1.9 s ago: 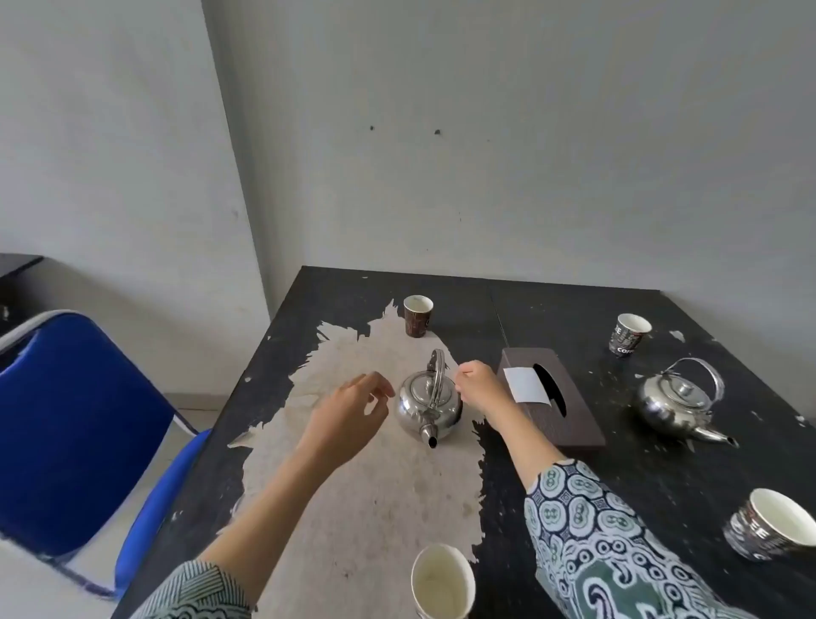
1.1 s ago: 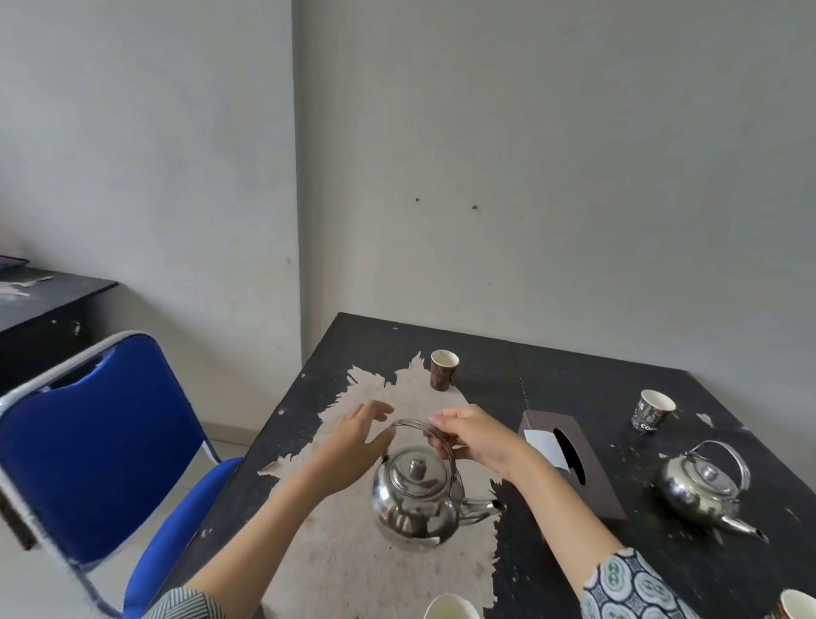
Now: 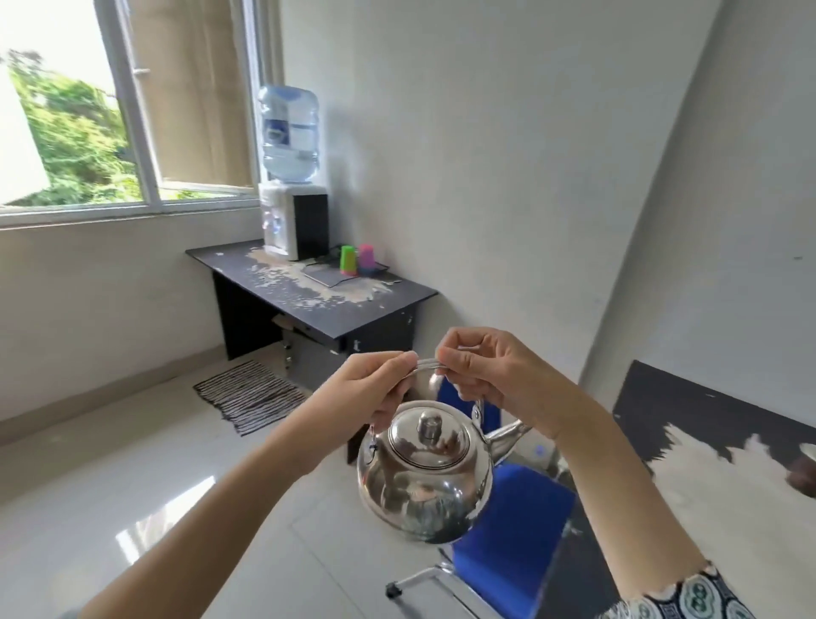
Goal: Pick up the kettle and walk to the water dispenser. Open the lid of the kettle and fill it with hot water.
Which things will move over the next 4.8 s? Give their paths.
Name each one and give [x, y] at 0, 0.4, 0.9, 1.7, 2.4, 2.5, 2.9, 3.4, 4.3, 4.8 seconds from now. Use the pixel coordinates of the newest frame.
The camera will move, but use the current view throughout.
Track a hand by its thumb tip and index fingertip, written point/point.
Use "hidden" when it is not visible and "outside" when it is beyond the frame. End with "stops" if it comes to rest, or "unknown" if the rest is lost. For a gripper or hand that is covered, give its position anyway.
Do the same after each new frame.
stainless steel kettle: [425, 472] [221, 351] [197, 257] [183, 213] [226, 229] [228, 229] [231, 228] [229, 234] [232, 236] [234, 240]
round steel kettle lid with knob: [428, 435] [216, 323] [193, 238] [177, 196] [217, 212] [220, 212] [221, 207] [219, 210] [226, 216] [226, 209]
left hand: [417, 354]/[403, 398] [234, 279]/[214, 306] [194, 220]/[191, 237] [189, 192]/[187, 203] [229, 224]/[228, 226] [231, 225]/[229, 225] [233, 226]/[231, 224] [232, 228]/[228, 230] [238, 234]/[244, 231] [238, 241]/[245, 232]
right hand: [438, 353]/[439, 373] [247, 281]/[247, 291] [212, 226]/[208, 230] [198, 195]/[197, 198] [228, 221]/[228, 219] [231, 222]/[231, 221] [235, 225]/[235, 223] [243, 233]/[243, 232] [239, 242]/[241, 244] [244, 233]/[242, 242]

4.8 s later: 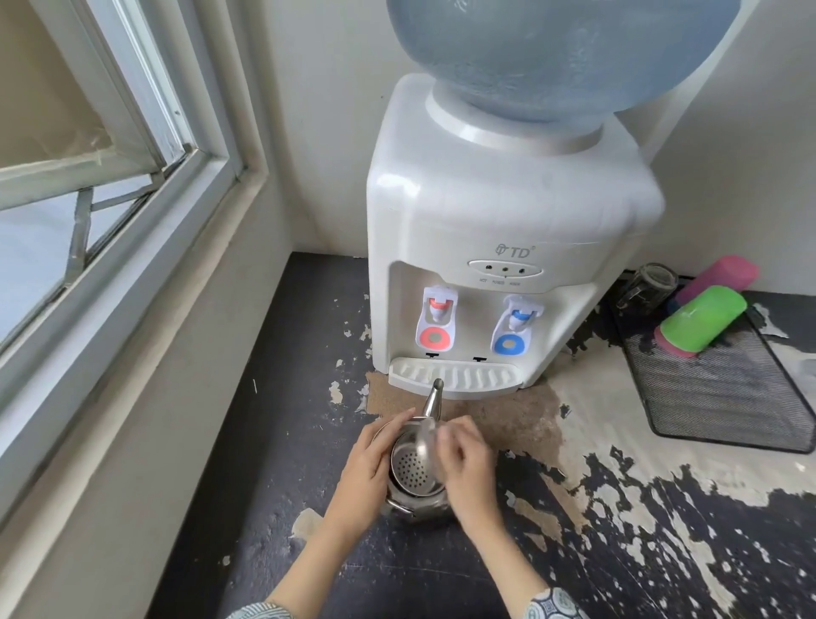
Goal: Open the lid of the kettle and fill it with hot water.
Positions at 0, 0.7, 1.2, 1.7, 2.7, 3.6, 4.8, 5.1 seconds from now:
stainless steel kettle: [417, 475] [425, 472] [422, 467] [424, 457] [431, 378] [430, 369] stops
round steel kettle lid with knob: [430, 451] [501, 477] [506, 481] stops
left hand: [385, 446]/[419, 412] [381, 449]/[419, 414] [384, 451]/[408, 413] [452, 530]/[393, 425] [460, 406]/[407, 343] [461, 390]/[405, 330] stops
right hand: [434, 426]/[433, 455] [497, 484]/[505, 473] [421, 465]/[451, 425] [438, 430]/[418, 397] [429, 335]/[424, 342] [451, 363]/[442, 356] [450, 362]/[447, 339] [450, 362]/[447, 338]

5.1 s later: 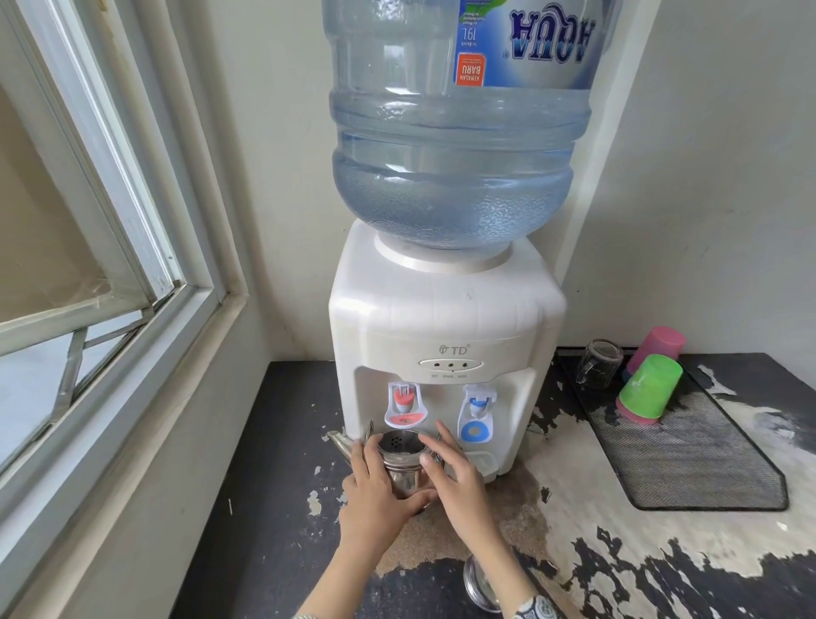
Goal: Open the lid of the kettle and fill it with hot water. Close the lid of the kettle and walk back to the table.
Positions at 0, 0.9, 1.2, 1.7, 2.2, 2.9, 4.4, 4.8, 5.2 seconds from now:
stainless steel kettle: [403, 467] [409, 469] [409, 469] [407, 471] [401, 470] [402, 488] [394, 557] [381, 563] [382, 559]
round steel kettle lid with knob: [482, 582] [482, 582] [482, 582] [482, 582] [482, 582] [482, 582] [468, 514] [386, 535] [385, 538]
red and white hot water tap lever: [405, 415] [406, 417] [404, 417] [403, 426] stops
left hand: [435, 489]/[378, 432] [437, 490]/[380, 435] [437, 490]/[379, 436] [437, 492]/[377, 436] [433, 491]/[373, 430] [433, 530]/[369, 460] [403, 615]/[357, 519] stops
right hand: [420, 456]/[415, 432] [428, 403]/[415, 431] [419, 402]/[416, 431] [413, 419]/[414, 440] [416, 444]/[413, 439] [411, 500]/[434, 466] [480, 516]/[476, 503] [391, 554]/[377, 527] [389, 574]/[378, 538]

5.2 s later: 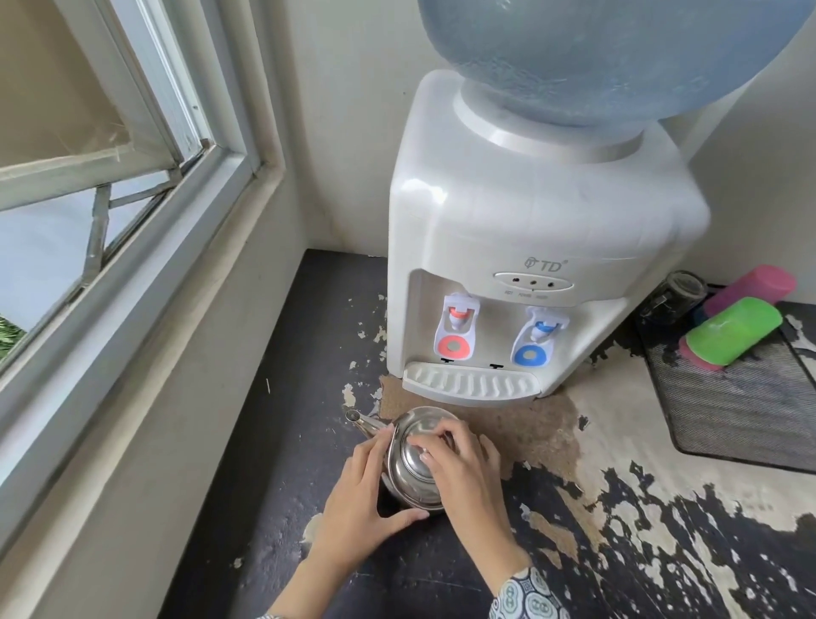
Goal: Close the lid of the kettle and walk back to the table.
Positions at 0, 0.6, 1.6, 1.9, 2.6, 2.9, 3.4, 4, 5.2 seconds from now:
stainless steel kettle: [418, 463] [424, 463] [432, 460] [473, 498] outside hidden hidden hidden hidden
round steel kettle lid with knob: [425, 447] [429, 452] [438, 449] [486, 495] hidden hidden hidden hidden hidden
left hand: [433, 515]/[394, 425] [436, 515]/[397, 416] [417, 380]/[412, 432] [461, 406]/[438, 461] outside unknown
right hand: [421, 474]/[414, 442] [418, 484]/[420, 429] [486, 411]/[463, 453] [545, 440]/[510, 494] unknown

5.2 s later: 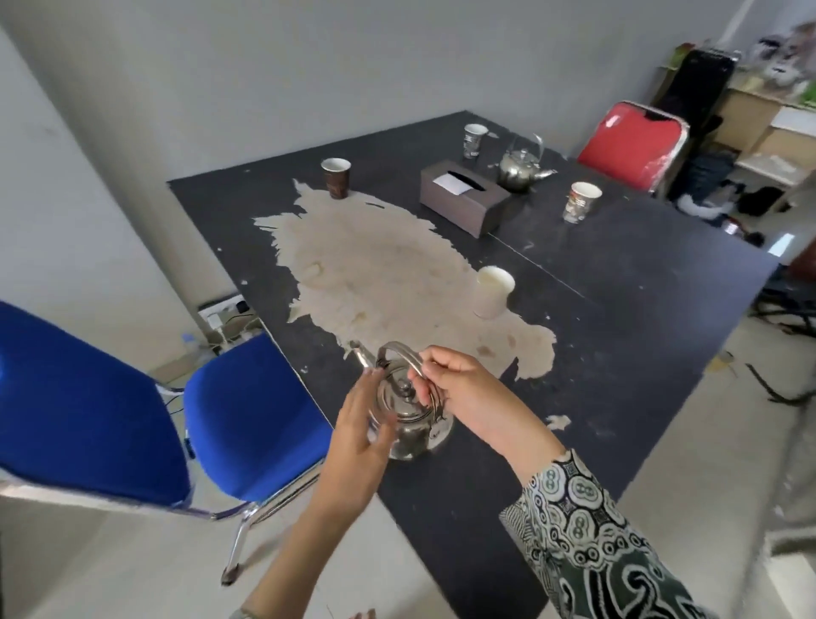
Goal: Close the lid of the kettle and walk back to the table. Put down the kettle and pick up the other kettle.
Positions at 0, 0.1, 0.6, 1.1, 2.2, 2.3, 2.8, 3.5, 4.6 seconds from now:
stainless steel kettle: [411, 415] [415, 384] [438, 345] [430, 315] [403, 236] stops
round steel kettle lid with knob: [405, 389] [413, 365] [437, 330] [429, 301] [403, 226] stops
left hand: [393, 407]/[383, 363] [417, 401]/[408, 354] [462, 372]/[439, 327] [448, 349]/[435, 303] [416, 265]/[408, 226] [408, 264]/[406, 228] [414, 210]/[423, 195] [531, 133]/[537, 133] [504, 158]/[509, 160]
right hand: [418, 364]/[408, 381] [426, 341]/[417, 355] [450, 304]/[443, 306] [445, 283]/[439, 286] [414, 265]/[415, 242] [417, 272]/[411, 254] [457, 208]/[445, 195] [568, 141]/[562, 143] [534, 136]/[536, 142]

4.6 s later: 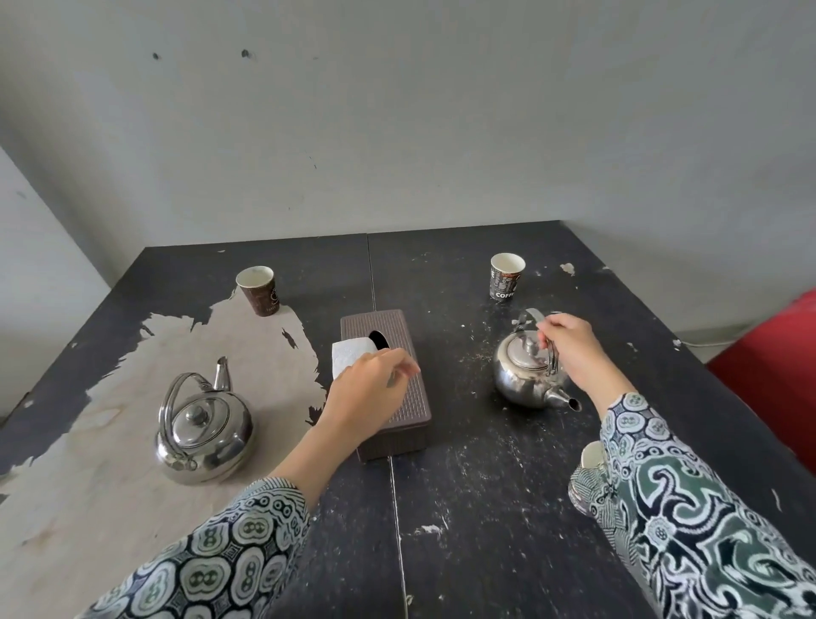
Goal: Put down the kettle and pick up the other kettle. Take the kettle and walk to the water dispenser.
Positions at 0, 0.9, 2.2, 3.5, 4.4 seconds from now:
stainless steel kettle: [529, 370] outside hidden outside outside
right hand: [543, 324]/[537, 337] outside unknown

